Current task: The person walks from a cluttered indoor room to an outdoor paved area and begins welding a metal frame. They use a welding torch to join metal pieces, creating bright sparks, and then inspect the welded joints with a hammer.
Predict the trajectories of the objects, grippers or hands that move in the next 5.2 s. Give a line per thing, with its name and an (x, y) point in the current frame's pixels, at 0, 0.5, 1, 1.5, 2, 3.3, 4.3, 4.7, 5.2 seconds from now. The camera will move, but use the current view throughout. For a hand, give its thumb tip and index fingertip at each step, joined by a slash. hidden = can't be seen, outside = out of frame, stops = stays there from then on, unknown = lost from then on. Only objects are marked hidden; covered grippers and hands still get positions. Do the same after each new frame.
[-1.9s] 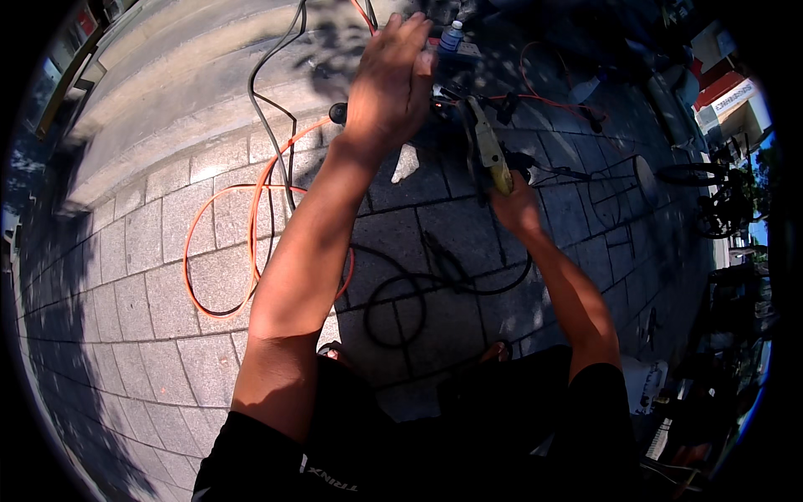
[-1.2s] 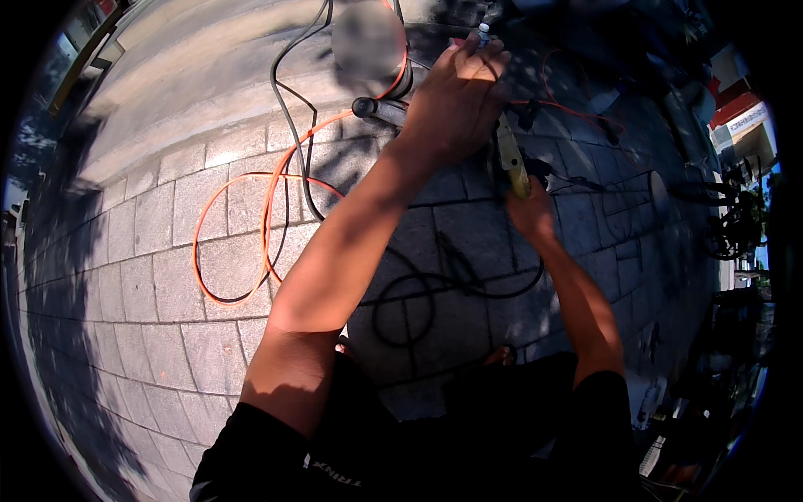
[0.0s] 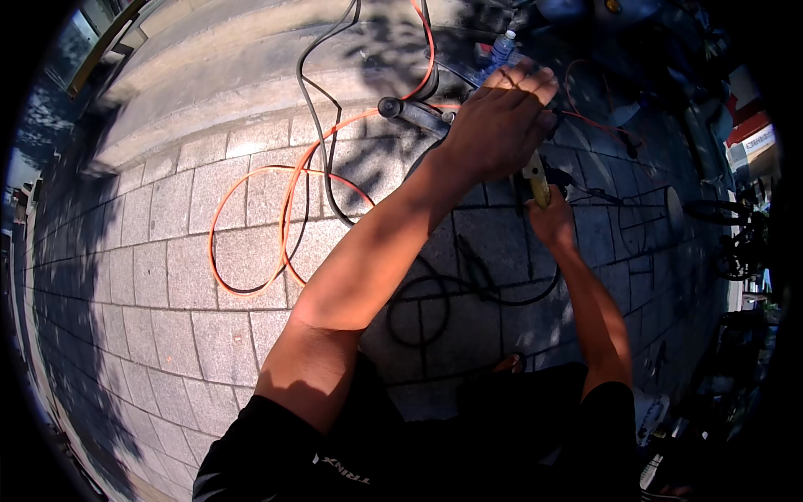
yellow welding electrode holder: (534, 173) (525, 170) (504, 174) (507, 173) (513, 175) (497, 177) (502, 175) stops
left hand: (550, 124)/(552, 89) (530, 103)/(531, 69) (486, 76)/(490, 46) (485, 88)/(488, 59) (523, 127)/(527, 97) (487, 97)/(489, 69) (509, 132)/(516, 105) (517, 143)/(523, 115) (514, 140)/(520, 113)

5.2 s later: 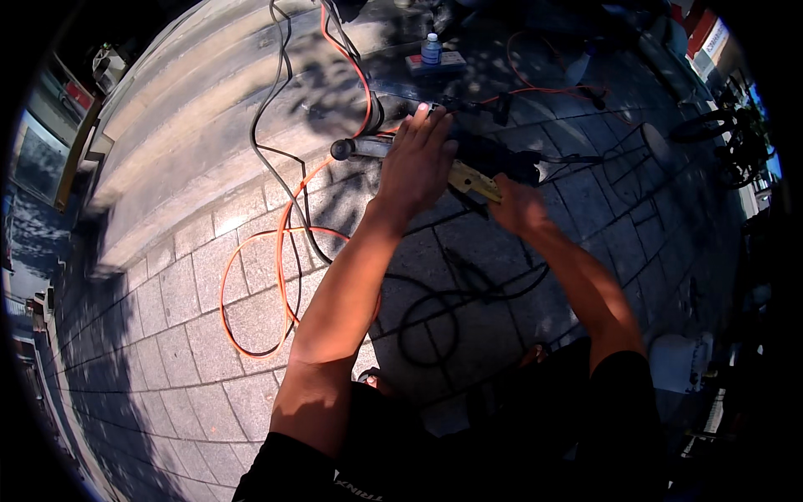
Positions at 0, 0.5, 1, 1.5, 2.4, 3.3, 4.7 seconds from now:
left hand: (451, 145)/(449, 116) (399, 126)/(393, 101) (409, 128)/(405, 106) (433, 140)/(434, 115) (396, 114)/(386, 86) (420, 133)/(419, 108) (419, 138)/(415, 113)

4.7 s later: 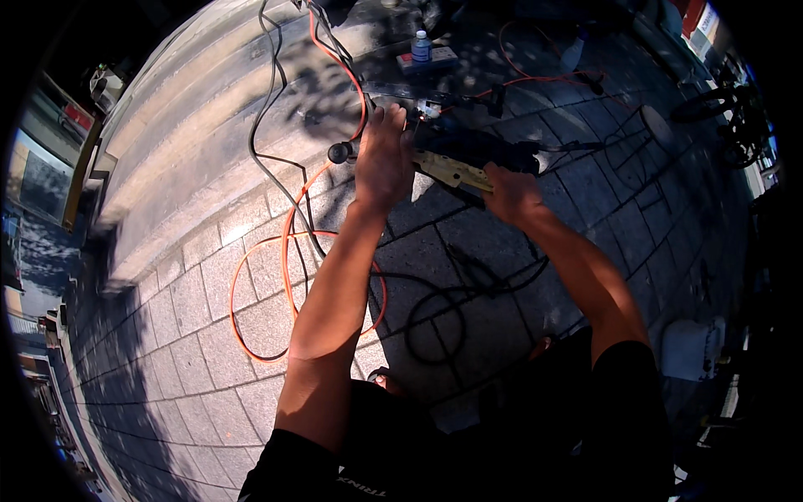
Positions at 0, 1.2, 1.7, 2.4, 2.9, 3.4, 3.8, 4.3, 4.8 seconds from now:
yellow welding electrode holder: (450, 172) (448, 175) (453, 172) (464, 175) (453, 176) (456, 172) (468, 176) (472, 176) (453, 173)
left hand: (409, 137)/(403, 112) (400, 136)/(391, 111) (411, 143)/(404, 117) (447, 149)/(441, 123) (406, 128)/(391, 101) (414, 135)/(403, 109) (449, 142)/(441, 113) unknown

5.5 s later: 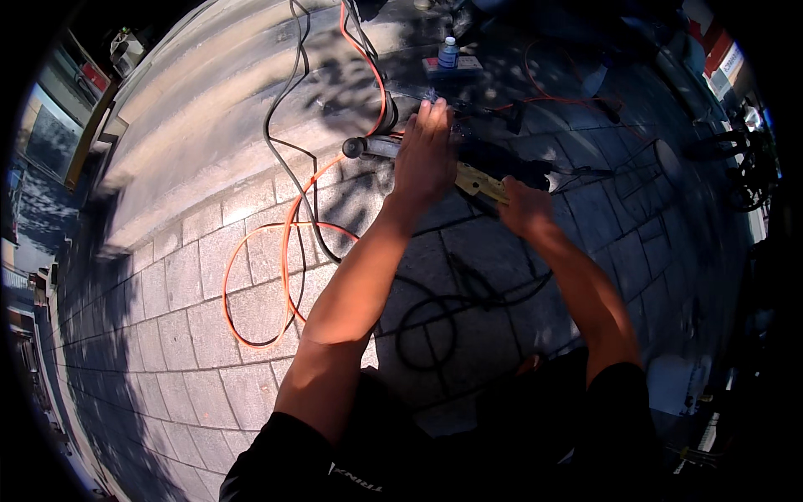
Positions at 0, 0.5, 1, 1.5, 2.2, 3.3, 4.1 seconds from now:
left hand: (457, 140)/(450, 109) (473, 145)/(466, 116) (425, 124)/(413, 98) (441, 136)/(436, 109) (465, 147)/(458, 117) (457, 148)/(453, 121) (438, 131)/(431, 105)

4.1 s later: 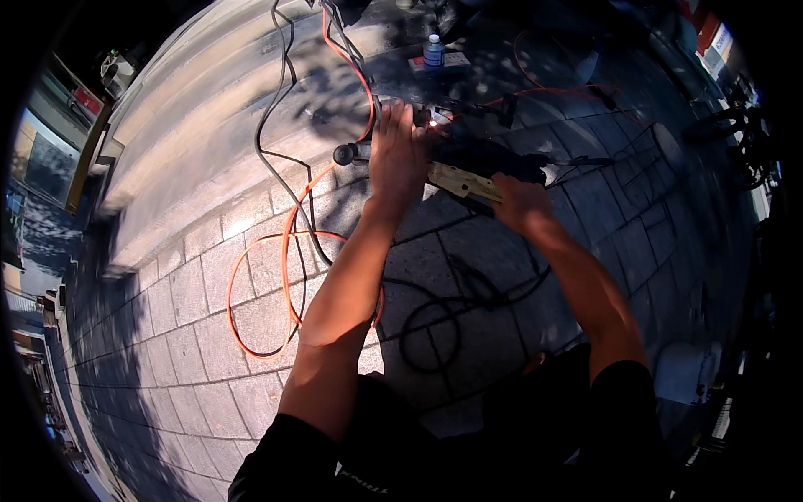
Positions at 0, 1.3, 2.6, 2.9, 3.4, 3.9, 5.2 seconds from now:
left hand: (424, 133)/(415, 107) (437, 136)/(429, 110) (465, 152)/(457, 123) (443, 137)/(434, 111) (418, 132)/(408, 109) (416, 131)/(408, 110) (446, 147)/(442, 119)

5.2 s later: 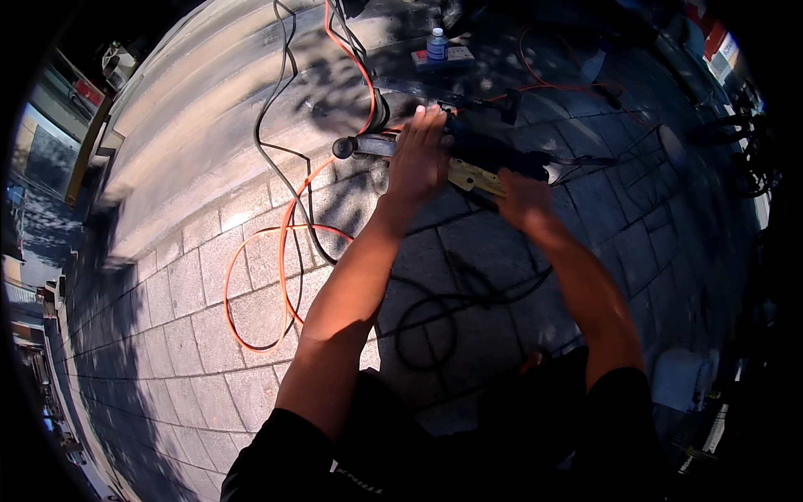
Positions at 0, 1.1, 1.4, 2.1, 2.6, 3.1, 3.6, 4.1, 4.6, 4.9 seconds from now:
yellow welding electrode holder: (472, 178) (472, 167) (590, 199) (606, 285) stops
dark green-handled pliers: (468, 276) (468, 276) (468, 276) (468, 276) (467, 273) (468, 274) (473, 268) (490, 251) (491, 252) (485, 247)
small dark welding glass: hidden (404, 103) (388, 97) (355, 86) (348, 76) (314, 83) (372, 194) (376, 202) (380, 210) (382, 215)
left hand: (447, 142)/(444, 114) (402, 108)/(393, 83) (379, 99)/(368, 76) (363, 96)/(355, 82) (351, 88)/(346, 72) (317, 93)/(315, 78) (382, 197)/(373, 192) (405, 225)/(403, 224) (423, 230)/(417, 229) (392, 224)/(387, 223)
right hand: (499, 200)/(504, 181) (502, 195)/(509, 176) (590, 237)/(605, 225) (596, 307)/(607, 302) (505, 296)/(506, 282) (469, 294)/(485, 279) (468, 277)/(473, 283) (488, 252)/(503, 249) (491, 260)/(504, 255) (488, 250)/(499, 241)

